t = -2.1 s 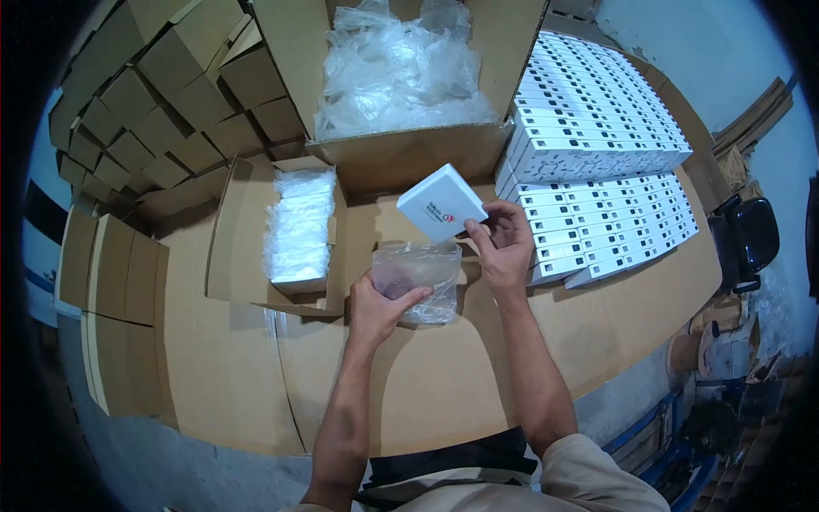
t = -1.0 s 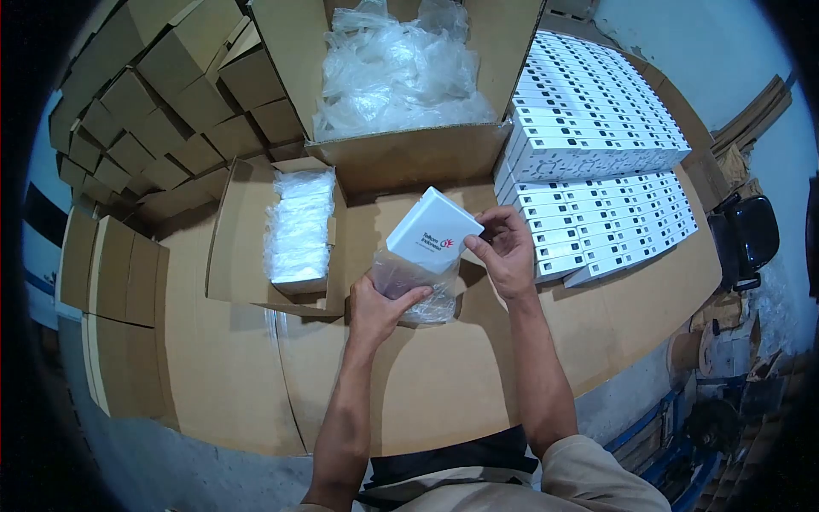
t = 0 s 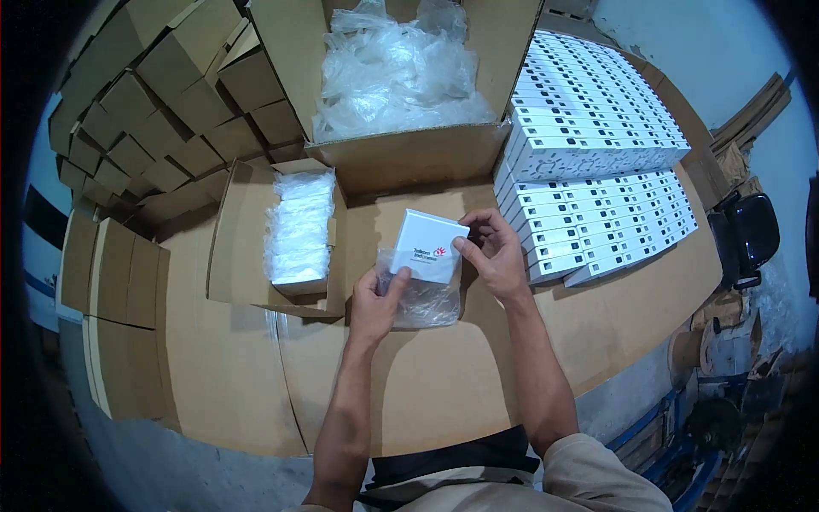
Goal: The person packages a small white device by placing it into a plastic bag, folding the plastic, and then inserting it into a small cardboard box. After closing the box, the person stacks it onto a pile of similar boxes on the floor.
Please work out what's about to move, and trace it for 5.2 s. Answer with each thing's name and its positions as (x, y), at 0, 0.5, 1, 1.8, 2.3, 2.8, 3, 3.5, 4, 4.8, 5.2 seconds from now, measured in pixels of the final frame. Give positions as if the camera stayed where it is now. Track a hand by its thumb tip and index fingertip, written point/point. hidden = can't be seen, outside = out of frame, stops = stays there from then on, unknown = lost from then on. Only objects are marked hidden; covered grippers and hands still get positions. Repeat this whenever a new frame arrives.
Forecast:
small white device with red logo: (429, 247) (410, 240) (416, 257) (418, 271) stops
clear plastic bag: (422, 292) (417, 289) (419, 292) (417, 267) (411, 260) (415, 264) (415, 264) (413, 262) (413, 264) (422, 269) (417, 271)
left hand: (410, 273)/(406, 267) (382, 257)/(393, 259) (368, 256)/(393, 252) (365, 254)/(394, 239) (397, 256)/(395, 237) (403, 259)/(395, 262) (401, 257)/(391, 260) (398, 254)/(384, 249) (399, 254)/(384, 248) (416, 276)/(412, 262) (410, 276)/(392, 255)
right hand: (455, 242)/(462, 224) (430, 272)/(439, 212) (438, 263)/(440, 226) (447, 248)/(442, 235) (433, 265)/(432, 238) (442, 257)/(447, 260) (442, 256)/(444, 250) (441, 276)/(428, 259) (440, 274)/(430, 250) stops

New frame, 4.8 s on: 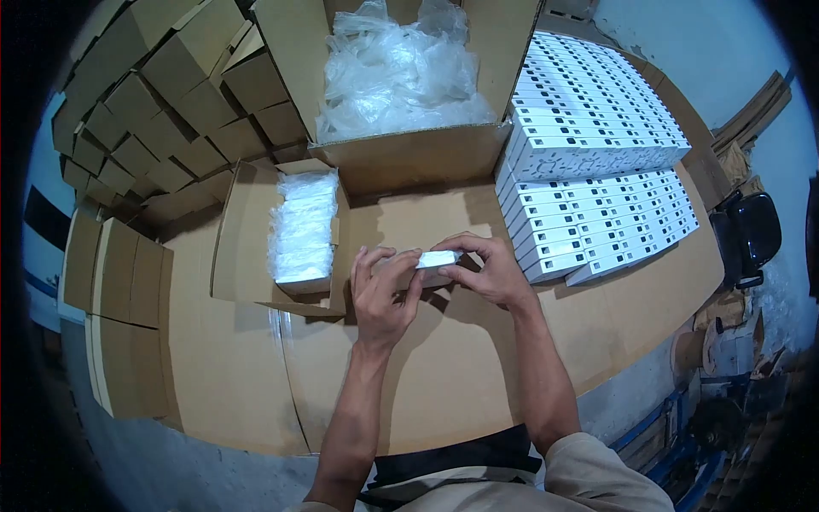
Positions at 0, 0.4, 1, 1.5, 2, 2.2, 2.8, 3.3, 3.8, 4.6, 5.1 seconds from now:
small white device with red logo: (426, 268) (423, 269) (426, 253) (311, 262) (287, 288) (281, 293) (298, 300) stops
clear plastic bag: (424, 268) (419, 269) (420, 252) (304, 258) (281, 287) (275, 292) (296, 299) stops
small white device with red logo: (584, 275) (584, 275) (584, 275) (584, 275) (584, 275) (584, 275) (584, 275) (584, 275) (584, 275) (599, 274) (599, 291)
left hand: (418, 274)/(414, 261) (412, 275)/(394, 254) (416, 301)/(364, 259) (416, 372)/(392, 335) (416, 374)/(389, 337) (416, 374)/(392, 340) (414, 374)/(397, 348) (420, 376)/(400, 349) (424, 333)/(410, 299) unknown
right hand: (442, 271)/(436, 250) (442, 273)/(435, 248) (452, 261)/(449, 239) (352, 285)/(350, 257) (325, 304)/(307, 289) (325, 310)/(297, 292) (335, 316)/(296, 305) (341, 321)/(302, 304) (436, 279)/(404, 236) (606, 305)/(615, 278) (610, 311)/(619, 291)

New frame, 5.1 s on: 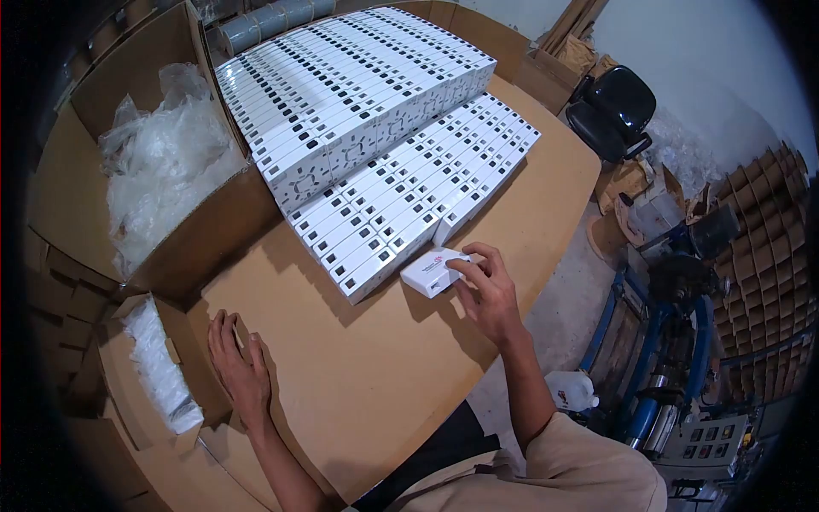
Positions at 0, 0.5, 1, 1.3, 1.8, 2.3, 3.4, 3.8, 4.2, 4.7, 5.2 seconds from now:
small white device with red logo: (435, 271) (360, 320) (242, 324) (225, 313) (233, 303) (241, 311) (225, 317) stops
clear plastic bag: hidden hidden hidden hidden hidden hidden hidden hidden (110, 163) (68, 159) (234, 337)
left hand: (249, 340)/(232, 319) (250, 342)/(231, 321) (207, 337)/(213, 326) (202, 336)/(207, 323) (226, 335)/(205, 314) (232, 340)/(216, 322) (172, 294)/(159, 281) (152, 210)/(135, 206) (116, 171)/(117, 178) (69, 167)/(76, 168) (222, 348)/(217, 331)
right hand: (458, 285)/(453, 263) (379, 330)/(368, 305) (254, 332)/(241, 309) (240, 327)/(226, 307) (258, 310)/(259, 293) (266, 311)/(264, 293) (279, 305)/(263, 278) (279, 305)/(264, 278) (279, 305)/(265, 279) (284, 304)/(271, 280) (288, 318)/(285, 317)

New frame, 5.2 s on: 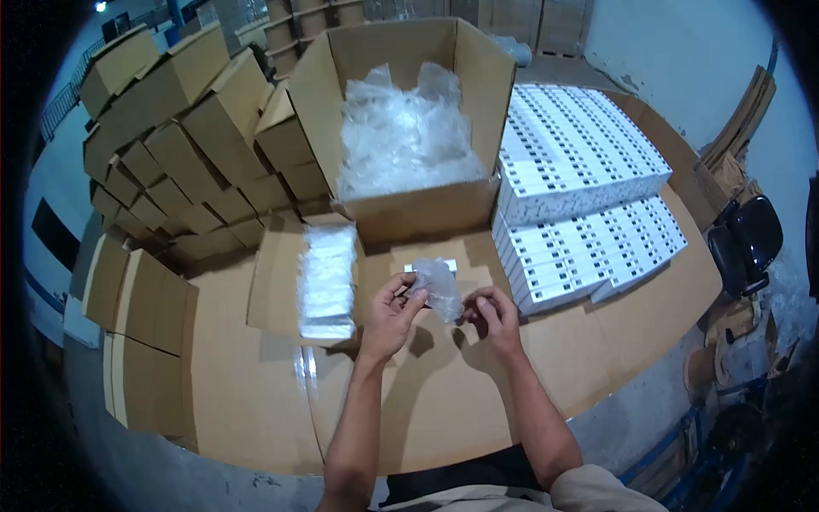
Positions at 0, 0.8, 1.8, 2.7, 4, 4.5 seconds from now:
clear plastic bag: (436, 289) (435, 323) (439, 312) (452, 304) (435, 312) (431, 316)
left hand: (422, 291)/(421, 278) (407, 318)/(416, 311) (401, 296)/(401, 299) (417, 305)/(407, 295) (398, 300)/(406, 310) (385, 299)/(395, 305)
right hand: (477, 299)/(471, 298) (454, 316)/(459, 309) (462, 325)/(463, 310) (473, 293)/(466, 297) (472, 290)/(463, 308) (468, 298)/(462, 314)

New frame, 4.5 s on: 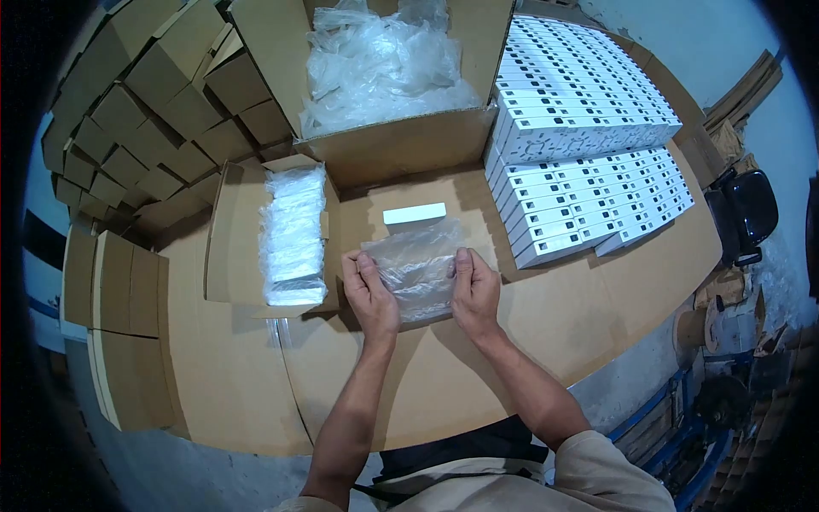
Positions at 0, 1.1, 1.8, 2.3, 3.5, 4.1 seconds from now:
small white device with red logo: (415, 219) (415, 219) (415, 219) (415, 219) (421, 213) (436, 189)
left hand: (361, 254)/(374, 260) (425, 271)/(402, 252) (429, 281)/(411, 259) (428, 290)/(418, 264) (424, 276)/(409, 264) (425, 278)/(409, 266)
right hand: (460, 250)/(454, 269) (451, 267)/(457, 255) (439, 280)/(440, 260) (429, 293)/(422, 270) (445, 222)/(445, 198) (468, 208)/(478, 198)

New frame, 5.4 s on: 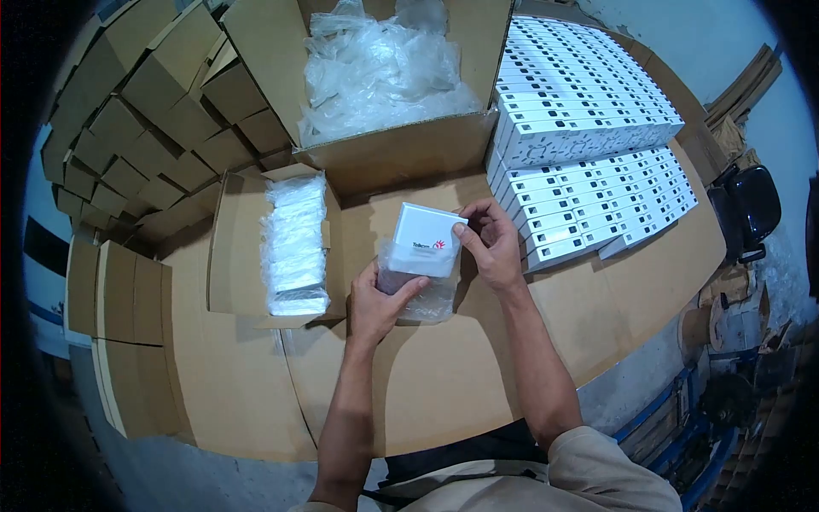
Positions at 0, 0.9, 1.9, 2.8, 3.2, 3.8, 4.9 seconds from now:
small white device with red logo: (426, 241) (411, 239) (420, 272) (416, 258) (417, 261) (420, 258) (424, 259)
clear plastic bag: (418, 284) (413, 282) (416, 265) (408, 255) stops
left hand: (424, 280)/(406, 263) (380, 253)/(394, 252) (369, 251)/(393, 238) (399, 255)/(392, 236) (397, 255)/(395, 254) (392, 246)/(384, 248) (417, 268)/(415, 255)
right hand: (454, 227)/(462, 215) (434, 262)/(439, 205) (442, 251)/(442, 242) (430, 256)/(427, 234) (433, 252)/(435, 250) (439, 249)/(436, 233) (434, 262)/(428, 243)

